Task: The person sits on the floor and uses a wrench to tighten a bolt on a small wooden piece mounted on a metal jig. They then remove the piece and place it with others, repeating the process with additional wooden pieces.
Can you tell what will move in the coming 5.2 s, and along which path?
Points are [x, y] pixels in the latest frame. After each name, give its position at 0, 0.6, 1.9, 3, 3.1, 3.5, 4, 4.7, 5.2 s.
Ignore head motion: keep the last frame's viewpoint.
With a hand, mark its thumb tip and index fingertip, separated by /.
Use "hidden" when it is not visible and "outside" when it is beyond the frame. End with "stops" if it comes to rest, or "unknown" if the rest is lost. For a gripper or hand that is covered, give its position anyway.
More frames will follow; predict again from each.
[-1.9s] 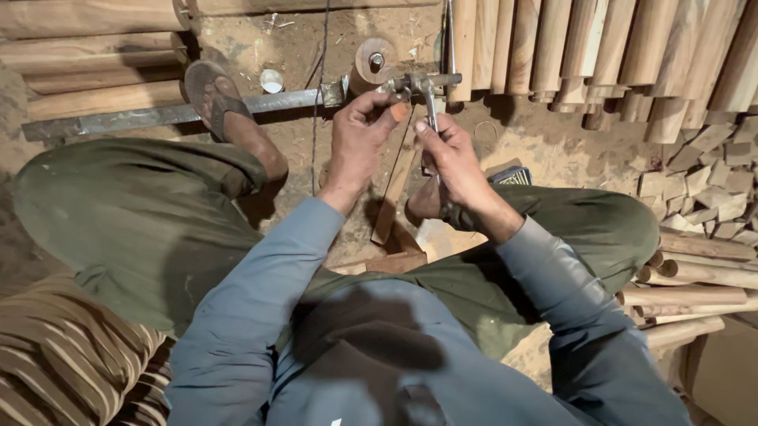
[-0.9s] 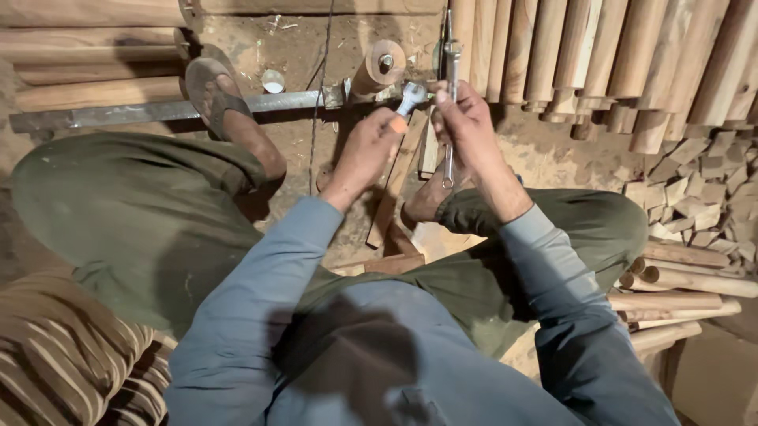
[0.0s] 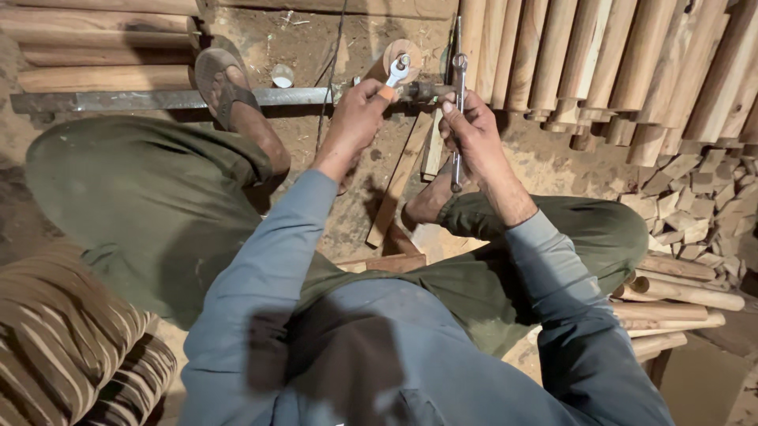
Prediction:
open-end wrench: [388, 85] [386, 83] [378, 99] hidden hidden hidden [366, 98] [375, 111] [359, 88]
long ring wrench: [458, 122] [448, 132] [372, 120] [360, 105] [361, 105] [348, 114] [349, 114] [434, 120] [380, 143]
left hand: [388, 95]/[392, 102] [389, 87]/[391, 97] [379, 67]/[396, 97] [363, 65]/[369, 89] [362, 77]/[373, 101] [375, 97]/[369, 117] [401, 114]/[374, 117] [399, 132]/[366, 137] [359, 81]/[369, 108]
right hand: [444, 106]/[441, 103] [433, 117]/[429, 114] [389, 93]/[375, 96] [385, 89]/[370, 90] [385, 86]/[371, 89] [375, 118]/[347, 117] [368, 108]/[321, 113] [461, 130]/[460, 150] [407, 154]/[410, 166]

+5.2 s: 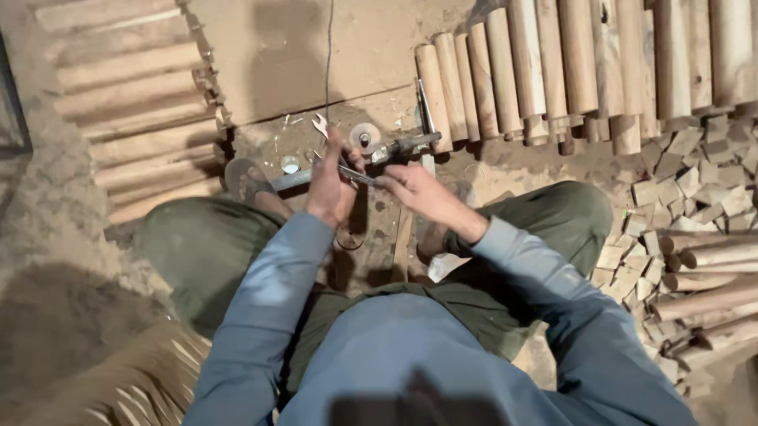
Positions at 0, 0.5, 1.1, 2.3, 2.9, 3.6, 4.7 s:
open-end wrench: [332, 140] [333, 149] [336, 150] [340, 151] stops
long ring wrench: [359, 176] [357, 196] [358, 197] [357, 199] stops
left hand: [329, 135]/[344, 152] [341, 140]/[351, 161] [347, 146]/[358, 157] [348, 146]/[365, 162] [343, 148]/[360, 163] [357, 157]/[364, 169] [349, 150]/[361, 169]
right hand: [383, 179]/[390, 189] [369, 158]/[363, 148] [361, 151]/[367, 142] [362, 157]/[364, 140] [361, 152]/[346, 131] [368, 151]/[371, 139] [362, 154]/[357, 151]

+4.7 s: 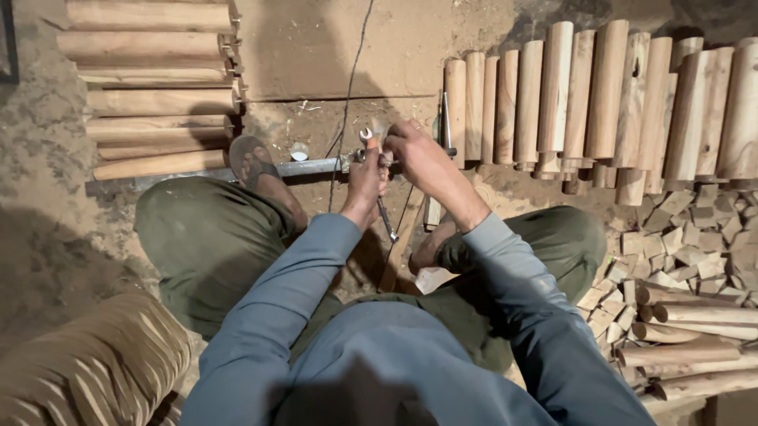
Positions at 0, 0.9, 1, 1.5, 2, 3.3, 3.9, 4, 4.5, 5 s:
right hand: [393, 151]/[387, 147] [393, 148]/[385, 139] [395, 146]/[400, 139] [395, 151]/[394, 132] [397, 153]/[390, 139] [391, 150]/[400, 141] [392, 153]/[390, 136] [389, 146]/[395, 142] [393, 152]/[389, 140] [391, 175]/[384, 159]

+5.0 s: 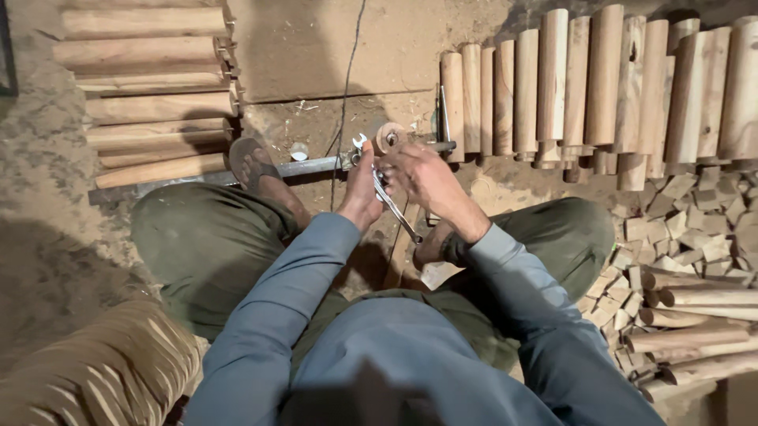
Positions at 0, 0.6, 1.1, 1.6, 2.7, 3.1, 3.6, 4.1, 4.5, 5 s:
open-end wrench: [366, 155] [353, 151] [328, 142] [338, 137] [349, 123] [371, 144] [385, 141] [383, 133] [384, 131] [380, 128]
long ring wrench: [386, 199] [378, 199] [362, 187] [366, 188] [371, 164] [374, 154] hidden hidden hidden hidden
metal clamp handle rod: [444, 116] [444, 116] [444, 116] [444, 116] [444, 116] [446, 96] [441, 113] [469, 163] [456, 156] [445, 118]
left hand: [366, 147]/[383, 163] [368, 152]/[373, 167] [341, 137]/[349, 151] [357, 141]/[363, 149] [367, 131]/[370, 123] [405, 154]/[379, 130] [407, 151]/[387, 118] [409, 148]/[383, 117] [409, 145]/[382, 109] [404, 144]/[379, 110]
right hand: [392, 174]/[384, 158] [408, 169]/[394, 133] [411, 169]/[413, 143] [416, 177]/[416, 152] [427, 154]/[427, 133] [442, 94]/[453, 84] [445, 74]/[445, 82] [485, 156]/[475, 171] [460, 143]/[464, 140] [442, 102]/[448, 107]

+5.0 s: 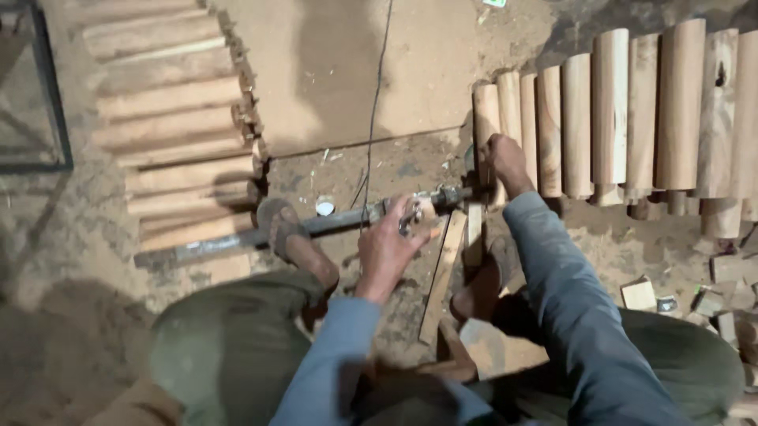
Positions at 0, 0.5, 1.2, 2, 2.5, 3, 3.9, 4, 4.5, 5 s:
open-end wrench: [409, 218] [413, 230] [411, 221] [343, 266] [211, 308] [199, 283] [310, 252] [301, 257] [203, 288] [199, 307]
long ring wrench: hidden hidden hidden [359, 309] [262, 361] [314, 318] [376, 291] [368, 296] [291, 306] [283, 342]
wooden cylinder with bolt: [422, 212] [423, 221] [420, 215] [423, 221] [192, 95] hidden hidden hidden hidden hidden
pale wooden cylinder: [611, 106] [611, 106] [611, 106] [611, 106] [611, 106] [611, 106] [599, 104] [606, 103] [515, 216] [436, 243]
metal clamp handle rod: [486, 168] [487, 178] [497, 211] hidden hidden [485, 194] hidden hidden hidden hidden
left hand: [436, 234]/[407, 198] [439, 246]/[413, 205] [435, 243]/[411, 207] [358, 279]/[387, 279] [213, 301]/[252, 308] [228, 272]/[248, 257] [327, 250]/[338, 235] [319, 254]/[333, 237] [230, 270]/[244, 261] [217, 300]/[246, 281]
right hand: [481, 153]/[489, 156] [484, 155]/[486, 154] [493, 226]/[506, 222] [405, 233]/[394, 210] [229, 93]/[246, 70] [475, 202]/[478, 206] [580, 166]/[621, 158] [588, 159]/[630, 150] [523, 243]/[563, 217] [447, 262]/[472, 231]

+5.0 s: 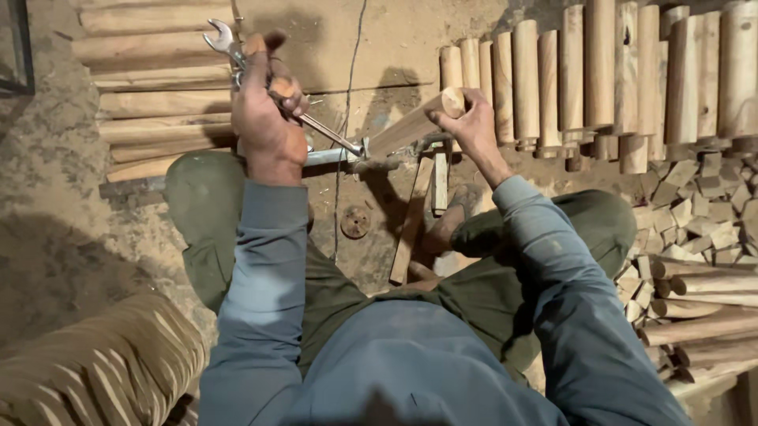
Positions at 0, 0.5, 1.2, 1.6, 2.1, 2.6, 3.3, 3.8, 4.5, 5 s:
open-end wrench: [237, 57] [294, 69] [262, 61] [218, 64] [226, 62] [288, 69] [392, 109] [387, 111] [396, 124] [394, 120]
long ring wrench: [301, 116] [330, 135] [299, 124] [260, 119] [264, 120] [301, 127] [384, 118] [381, 119] [389, 132] [387, 128]
pale wooden cylinder: [415, 124] [396, 132] [382, 132] [346, 135] [383, 121] [394, 125] [401, 105] [394, 106] [401, 124] [400, 119]
metal clamp handle rod: hidden hidden hidden hidden hidden hidden hidden [433, 130] [444, 127] [443, 159]
left hand: [254, 51]/[278, 41] [314, 63]/[331, 66] [280, 55]/[306, 62] [230, 46]/[259, 56] [238, 53]/[267, 62] [313, 67]/[323, 74] [414, 125]/[399, 88] [408, 122]/[394, 86] [413, 144]/[397, 104] [411, 139]/[394, 99]
right hand: [427, 119]/[446, 99] [390, 141]/[405, 107] [384, 143]/[385, 106] [347, 153]/[349, 116] [393, 110]/[402, 98] [397, 127]/[415, 90] [419, 136]/[412, 113] [433, 113]/[438, 112] [443, 94]/[440, 92] [461, 155]/[458, 159]

